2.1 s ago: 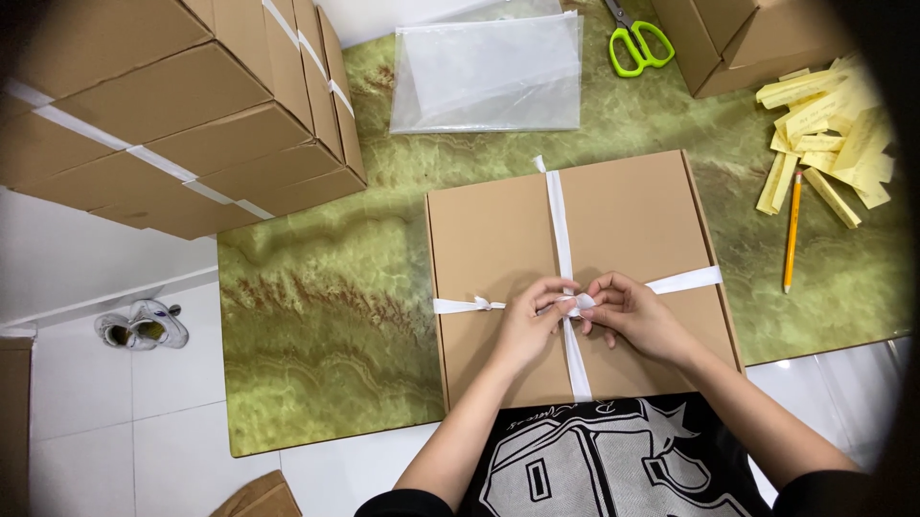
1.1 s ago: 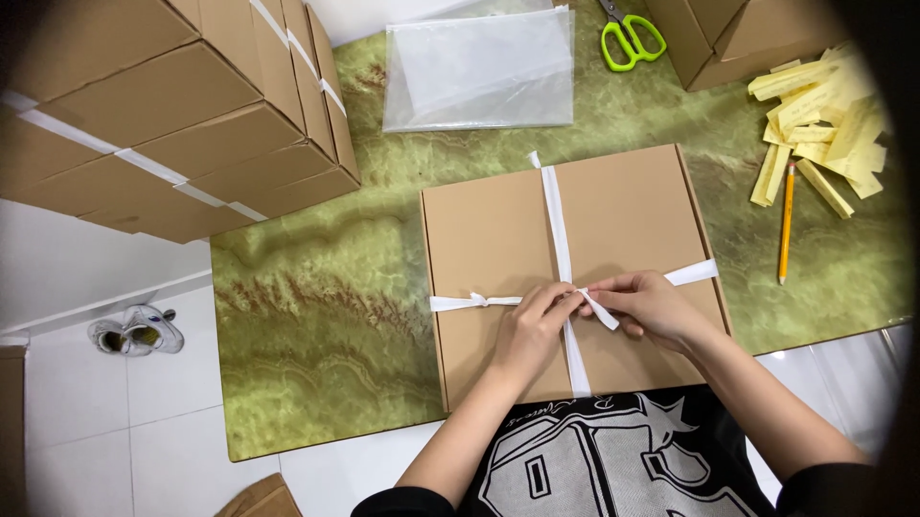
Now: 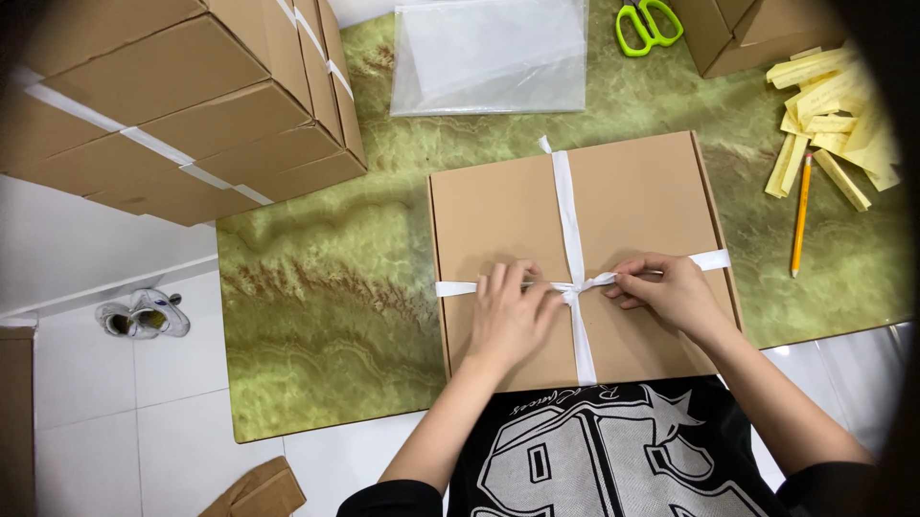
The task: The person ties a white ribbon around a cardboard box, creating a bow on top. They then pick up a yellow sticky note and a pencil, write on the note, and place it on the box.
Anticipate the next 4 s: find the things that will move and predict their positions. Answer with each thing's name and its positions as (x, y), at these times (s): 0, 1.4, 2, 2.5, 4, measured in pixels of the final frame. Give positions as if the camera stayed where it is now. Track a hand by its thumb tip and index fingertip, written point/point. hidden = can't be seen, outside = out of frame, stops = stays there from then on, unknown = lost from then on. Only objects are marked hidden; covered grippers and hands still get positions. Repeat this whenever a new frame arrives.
left hand: (559, 298)/(547, 295) (577, 295)/(574, 289) (574, 295)/(575, 289) (552, 296)/(554, 289) (561, 296)/(553, 271)
right hand: (615, 282)/(613, 279) (597, 298)/(592, 291) (616, 314)/(611, 306) (613, 332)/(613, 317) (595, 289)/(595, 280)

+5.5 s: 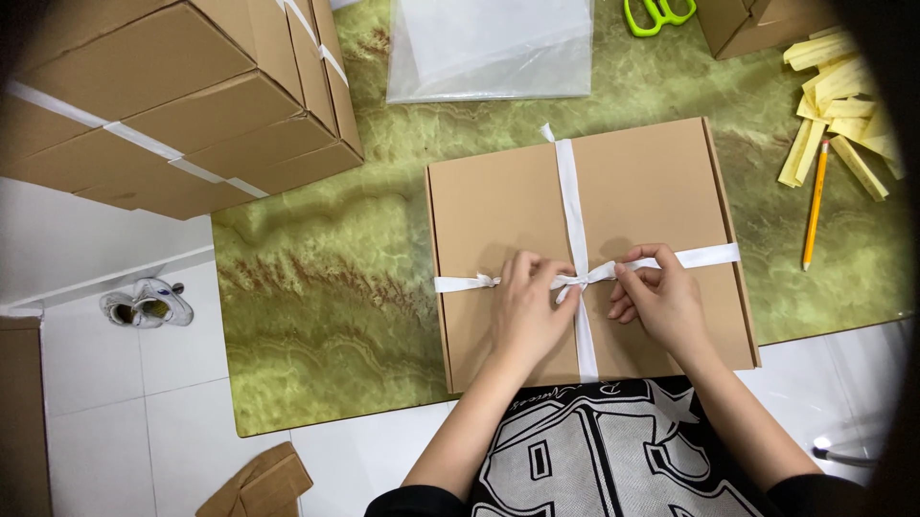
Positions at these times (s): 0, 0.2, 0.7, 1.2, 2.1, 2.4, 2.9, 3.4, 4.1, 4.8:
left hand: (575, 293)/(569, 275) (588, 291)/(584, 277) (579, 285)/(580, 283) (578, 287)/(580, 281) (561, 299)/(557, 297) (546, 309)/(543, 309) (555, 288)/(554, 270) (559, 287)/(558, 282) (537, 281)/(535, 282) (545, 299)/(548, 293)
right hand: (620, 268)/(628, 258) (603, 281)/(604, 268) (624, 293)/(625, 294) (627, 328)/(631, 327) (585, 291)/(585, 277) (585, 290)/(588, 278) (595, 278)/(600, 277) (597, 278)/(596, 279) (617, 269)/(616, 265) (711, 297)/(714, 286)

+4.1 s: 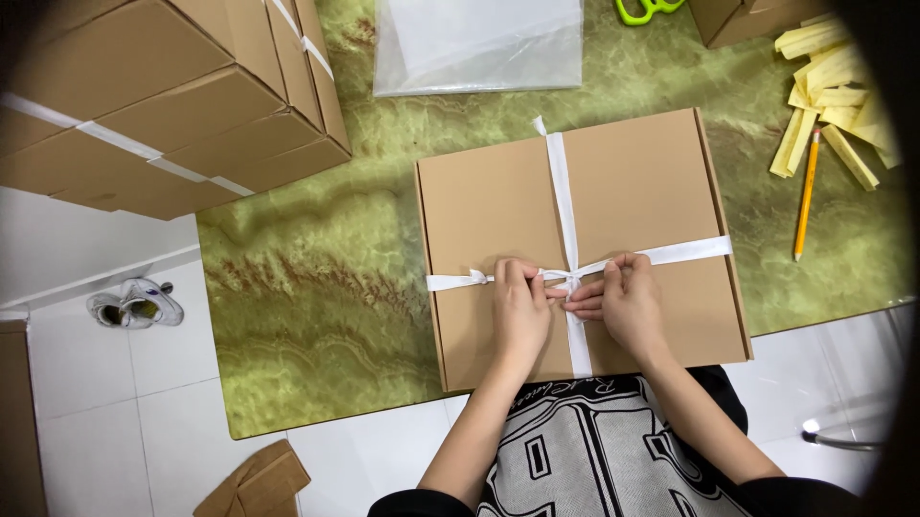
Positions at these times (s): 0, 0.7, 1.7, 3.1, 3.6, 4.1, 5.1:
flat brown cardboard box: (578, 250) (578, 250) (541, 236) (585, 236) stops
white ribbon: (572, 277) (575, 280) (564, 242) (602, 248) stops
yellow pencil: (806, 195) (806, 195) (806, 195) outside outside outside outside
yellow sticky note: hidden hidden hidden hidden hidden outside (866, 184)
yellow sticky note: hidden hidden hidden outside outside outside (910, 171)
left hand: (532, 278)/(530, 279) (540, 297)/(543, 291) (746, 255)/(746, 247) (820, 178)/(817, 188) (814, 174)/(815, 185) (818, 175)/(819, 183) (850, 163)/(865, 145)
right hand: (612, 264)/(611, 261) (707, 292)/(709, 281) (770, 245)/(778, 230) outside outside outside (916, 163)/(905, 167)

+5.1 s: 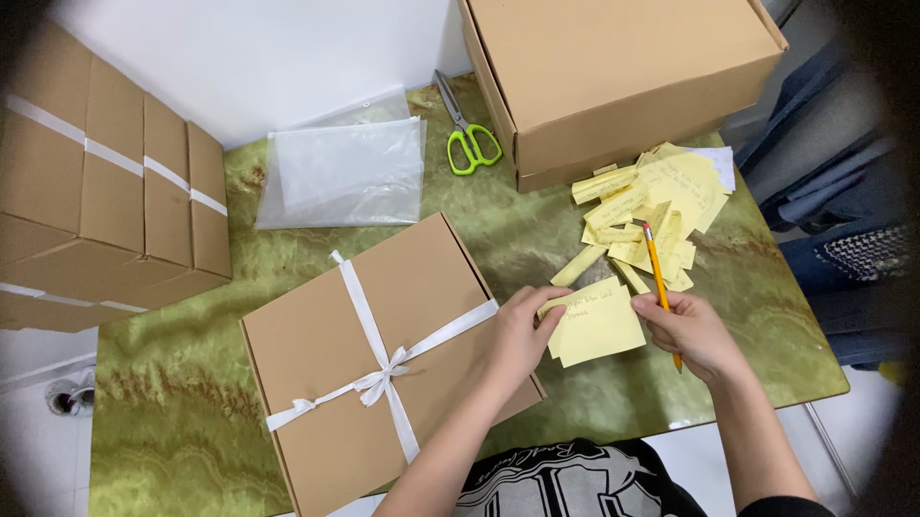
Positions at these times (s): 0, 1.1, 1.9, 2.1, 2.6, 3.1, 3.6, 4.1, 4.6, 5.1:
yellow pencil: (663, 294) (627, 298) (745, 205) (684, 221) (578, 284) (598, 291) (609, 290) (586, 290) stops
yellow sticky note: (589, 325) (584, 346) (544, 329) (535, 333) (528, 315) (557, 270) (543, 312) (529, 306) (532, 320) (538, 321)
yellow sticky note: (604, 319) (601, 351) (691, 186) stops
left hand: (562, 311)/(569, 296) (576, 312)/(578, 306) (531, 291)/(525, 285) (523, 297)/(519, 292) (494, 300)/(499, 279) (515, 315)/(492, 262) (496, 309)/(515, 280) (512, 314)/(504, 290) (515, 319)/(513, 302) (518, 321)/(513, 308)
right hand: (635, 305)/(631, 307) (609, 314)/(608, 318) (731, 196)/(729, 196) (658, 226)/(657, 215) (546, 305)/(543, 275) (580, 276)/(558, 281) (565, 305)/(565, 261) (555, 303)/(556, 262) (555, 307)/(558, 292) (562, 306)/(564, 296)

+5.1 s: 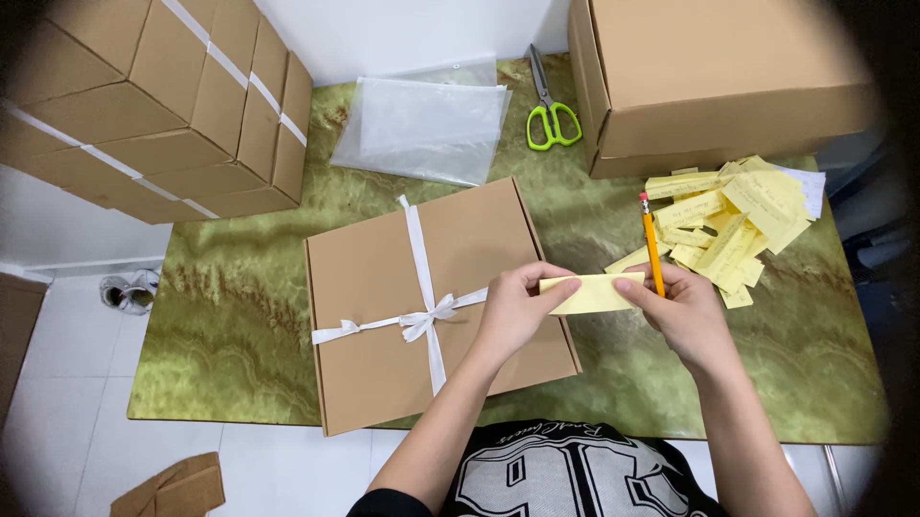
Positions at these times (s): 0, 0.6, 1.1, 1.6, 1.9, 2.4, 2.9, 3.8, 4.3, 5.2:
yellow pencil: (657, 269) (616, 287) (630, 284) (634, 284) (630, 287) (628, 277) (556, 278) (569, 286) (550, 312) (541, 324)
yellow sticky note: (592, 293) (593, 311) (599, 320) (612, 326) (609, 331) (576, 323) (519, 326) (495, 324) (485, 326) (482, 323)
left hand: (575, 287)/(571, 275) (574, 302)/(574, 291) (584, 305)/(585, 298) (586, 308)/(587, 303) (584, 310)/(586, 305) (547, 308)/(559, 315) (485, 337)/(481, 338) (467, 345)/(459, 344) (461, 344)/(455, 334) (451, 342)/(453, 338)
right hand: (619, 284)/(622, 276) (591, 304)/(593, 288) (599, 314)/(599, 316) (603, 319)/(605, 319) (601, 317)/(605, 319) (596, 306)/(604, 311) (543, 309)/(548, 300) (515, 288)/(511, 285) (485, 324)/(484, 315) (476, 340)/(475, 334)

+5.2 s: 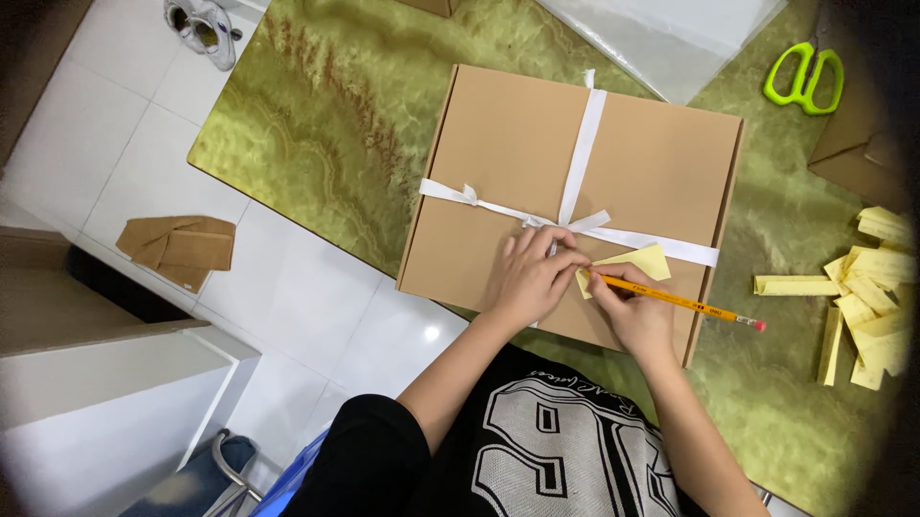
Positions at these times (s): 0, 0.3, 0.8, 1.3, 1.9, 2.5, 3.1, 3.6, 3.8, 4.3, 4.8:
yellow pencil: (676, 300) (679, 299) (682, 295) (686, 293) (691, 292) (703, 291) (710, 292) (704, 299) stops
left hand: (574, 268)/(580, 266) (570, 268)/(579, 268) (571, 267)/(577, 267) (571, 267)/(575, 267) (569, 266)/(576, 267) (571, 268)/(577, 267) (585, 288)/(581, 265) stops
right hand: (589, 277)/(591, 270) (591, 278)/(593, 271) (595, 277)/(597, 271) (601, 277)/(601, 273) (604, 276)/(603, 272) (612, 273)/(613, 270) (617, 273)/(620, 266) (612, 271)/(612, 267) (616, 277)/(617, 270) stops

